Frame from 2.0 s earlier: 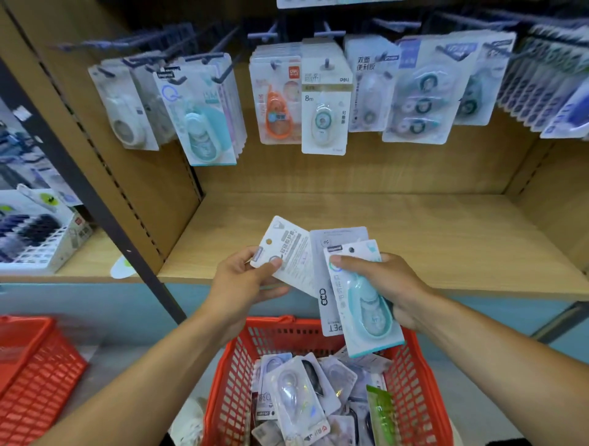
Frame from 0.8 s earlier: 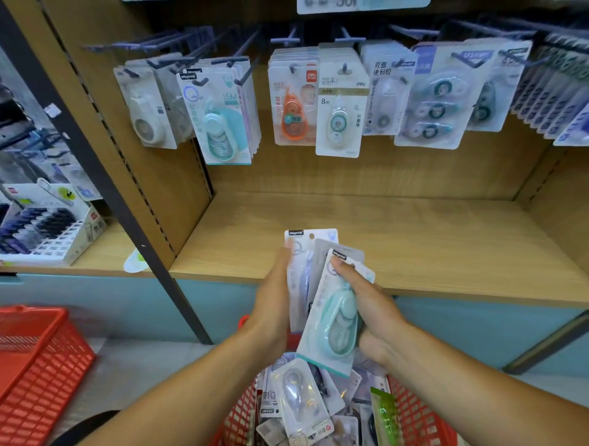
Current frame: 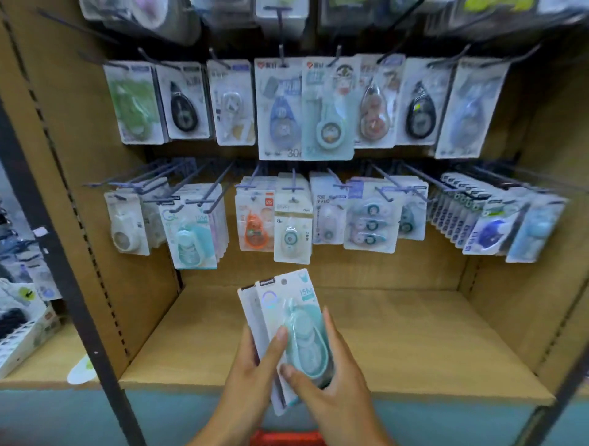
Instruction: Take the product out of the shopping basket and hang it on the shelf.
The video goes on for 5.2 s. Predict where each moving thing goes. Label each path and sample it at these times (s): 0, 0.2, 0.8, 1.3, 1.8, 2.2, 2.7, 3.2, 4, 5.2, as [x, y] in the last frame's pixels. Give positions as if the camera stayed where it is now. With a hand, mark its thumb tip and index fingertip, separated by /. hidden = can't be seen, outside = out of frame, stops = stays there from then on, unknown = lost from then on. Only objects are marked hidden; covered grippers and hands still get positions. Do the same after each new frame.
teal correction tape pack: [298, 333] [354, 302] [560, 153] outside [531, 95] [522, 92] stops
black correction tape pack with rabbit picture: [259, 326] [301, 290] [465, 169] [494, 143] [475, 150] [453, 147] [502, 192] [501, 182] [476, 115] [423, 109]
lavender correction tape pack: hidden hidden hidden hidden hidden hidden hidden hidden [448, 143] [389, 148]
left hand: [288, 335]/[285, 309] [344, 306]/[329, 273] [541, 159]/[504, 161] [544, 131]/[517, 129] [519, 134]/[500, 135] [492, 129]/[475, 133] [572, 178]/[517, 190] [543, 163]/[509, 171] [447, 139]/[438, 145] [386, 162]/[385, 158]
right hand: [279, 379]/[317, 307] [331, 343]/[369, 277] [555, 172]/outside [586, 112]/outside [522, 110]/[541, 80] [557, 75]/[567, 55] [550, 226]/[509, 134] [539, 229]/[512, 138] [484, 129]/[510, 75] [425, 125]/[440, 85]

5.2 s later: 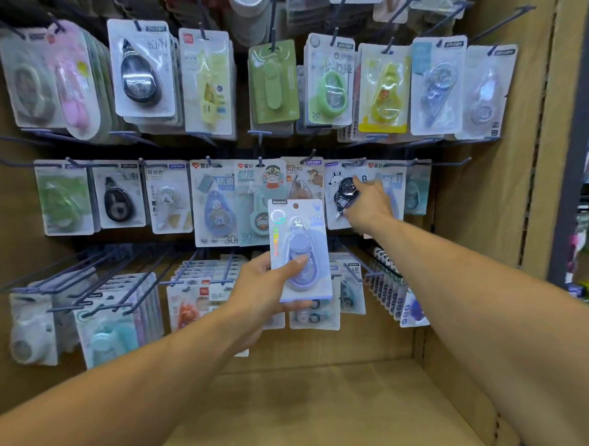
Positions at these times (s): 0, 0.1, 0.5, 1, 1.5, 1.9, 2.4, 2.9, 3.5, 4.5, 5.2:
lavender correction tape pack: [300, 250] [296, 250] [345, 233] [450, 206] [486, 185] [480, 188] [459, 189] [428, 188] [423, 237] hidden hidden
left hand: [305, 256]/[306, 251] [301, 256]/[304, 251] [321, 240]/[343, 239] [426, 228]/[438, 240] [466, 220]/[474, 202] [451, 208]/[448, 180] [448, 206]/[458, 210] [422, 196]/[423, 204] [293, 303]/[306, 310] outside outside
right hand: [348, 211]/[357, 178] [353, 206]/[359, 179] [336, 265]/[347, 224] [434, 226]/[456, 192] [466, 199]/[493, 169] [464, 199]/[492, 172] [448, 209]/[462, 177] [421, 206]/[427, 182] [299, 307]/[296, 276] outside outside

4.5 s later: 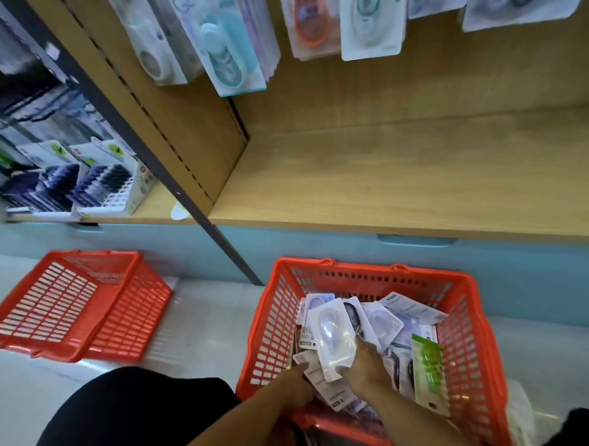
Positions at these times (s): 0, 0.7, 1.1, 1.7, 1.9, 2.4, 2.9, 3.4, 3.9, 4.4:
green correction tape pack: [429, 372] [429, 372] [428, 354] [331, 348] [315, 343] [289, 304] [315, 297] [322, 348] [315, 327] hidden
white correction tape pack with purple label: hidden hidden hidden hidden hidden hidden hidden hidden [345, 273] [302, 295]
white correction tape pack with purple label: hidden hidden hidden hidden hidden [341, 332] [342, 319] [342, 318] [294, 289] [322, 335]
left hand: [321, 387]/[313, 363] [315, 353]/[306, 356] [331, 384]/[330, 379] [316, 351]/[319, 349] [303, 346]/[300, 346] [271, 306]/[271, 309] [296, 302]/[309, 305] [333, 327]/[331, 315] [308, 303]/[303, 294] [326, 309]/[324, 297]
right hand: [336, 366]/[355, 334] [384, 351]/[399, 338] [417, 376]/[439, 359] [376, 360]/[380, 331] [362, 391]/[373, 367] [360, 307]/[365, 289] [353, 286]/[354, 272] [355, 280]/[360, 275] [375, 267]/[369, 273] [336, 279]/[338, 285]

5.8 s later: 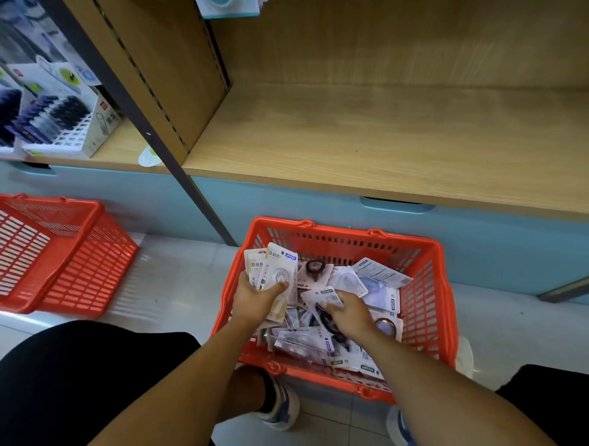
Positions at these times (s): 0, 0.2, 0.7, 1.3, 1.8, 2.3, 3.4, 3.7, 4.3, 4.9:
black teardrop correction tape pack: [327, 315] [324, 317] [318, 321] [359, 232] [403, 175] [407, 114] [316, 41] outside outside outside
white correction tape pack with purple label: hidden hidden hidden [322, 263] [332, 221] [317, 160] [255, 32] outside outside outside
white correction tape pack with purple label: [280, 274] [273, 276] [273, 279] [267, 215] [307, 174] [273, 143] [227, 50] outside outside outside
white correction tape pack with purple label: [258, 269] [250, 270] [250, 273] [242, 202] [271, 237] [290, 222] [302, 153] [276, 90] outside outside
left hand: [284, 283]/[263, 272] [278, 285]/[255, 270] [276, 290]/[256, 276] [277, 226]/[252, 214] [316, 197]/[318, 205] [313, 170]/[314, 161] [310, 34]/[312, 51] outside outside outside
right hand: [323, 304]/[320, 301] [309, 338]/[311, 332] [322, 350]/[321, 335] [351, 260]/[353, 246] [372, 200]/[373, 181] [390, 114]/[383, 103] [302, 68]/outside outside unknown

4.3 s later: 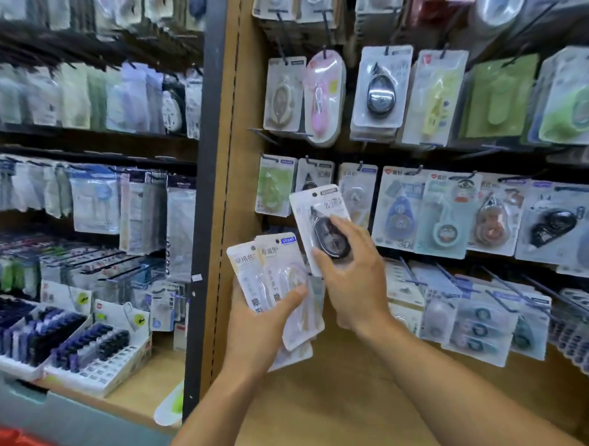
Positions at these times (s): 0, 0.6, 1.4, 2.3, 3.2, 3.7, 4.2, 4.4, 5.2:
black teardrop correction tape pack: [326, 230] [309, 184] [304, 189] [310, 190] stops
white correction tape pack with purple label: [291, 287] [235, 257] [211, 251] [241, 276] [356, 204] [355, 197] [342, 197] [329, 208] [329, 208]
white correction tape pack with purple label: [250, 278] [218, 261] [208, 259] [229, 273] [281, 273] [292, 272] [282, 274] [280, 277] [307, 272]
white correction tape pack with purple label: [291, 355] [272, 331] [263, 322] [272, 344] [305, 327] [307, 333] [296, 336] [295, 339] [287, 306]
left hand: [307, 286]/[278, 269] [276, 266]/[258, 252] [264, 261]/[256, 247] [278, 277]/[274, 265] [304, 275]/[292, 258] [315, 277]/[291, 255] [304, 279]/[279, 258] [303, 283]/[274, 258] [305, 284]/[292, 264]
right hand: [315, 250]/[329, 218] [299, 196]/[312, 170] [294, 196]/[312, 172] [285, 250]/[282, 230] [356, 229]/[375, 188] [356, 211]/[379, 180] [344, 212]/[366, 185] [334, 204]/[346, 185] [304, 289]/[324, 253]

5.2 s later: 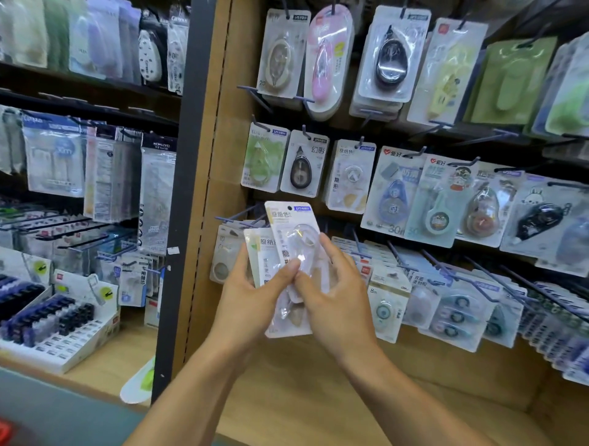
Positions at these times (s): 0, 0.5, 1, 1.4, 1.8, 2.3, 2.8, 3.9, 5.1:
green correction tape pack: hidden [255, 252] [257, 254] [258, 251] [255, 247] [244, 252] [287, 275] [283, 268] [250, 143]
white correction tape pack with purple label: [300, 250] [354, 180] [364, 171] [358, 174] [347, 175] [346, 178] [346, 178] hidden hidden
white correction tape pack with purple label: [274, 285] [293, 273] [295, 274] [295, 275] [291, 271] [284, 268] [345, 198] [349, 175] [347, 175]
left hand: [296, 263]/[282, 240] [296, 262]/[270, 228] [297, 263]/[270, 229] [298, 267]/[269, 232] [296, 263]/[268, 232] [287, 258]/[271, 244] [289, 278]/[284, 260] [284, 270]/[279, 252] [249, 162]/[240, 139]
right hand: [294, 268]/[318, 231] [345, 205]/[364, 170] [352, 188]/[377, 160] [344, 190]/[366, 163] [342, 195]/[350, 173] [271, 305]/[288, 245] [332, 229]/[346, 185] [342, 199]/[352, 172] [252, 168]/[264, 136]

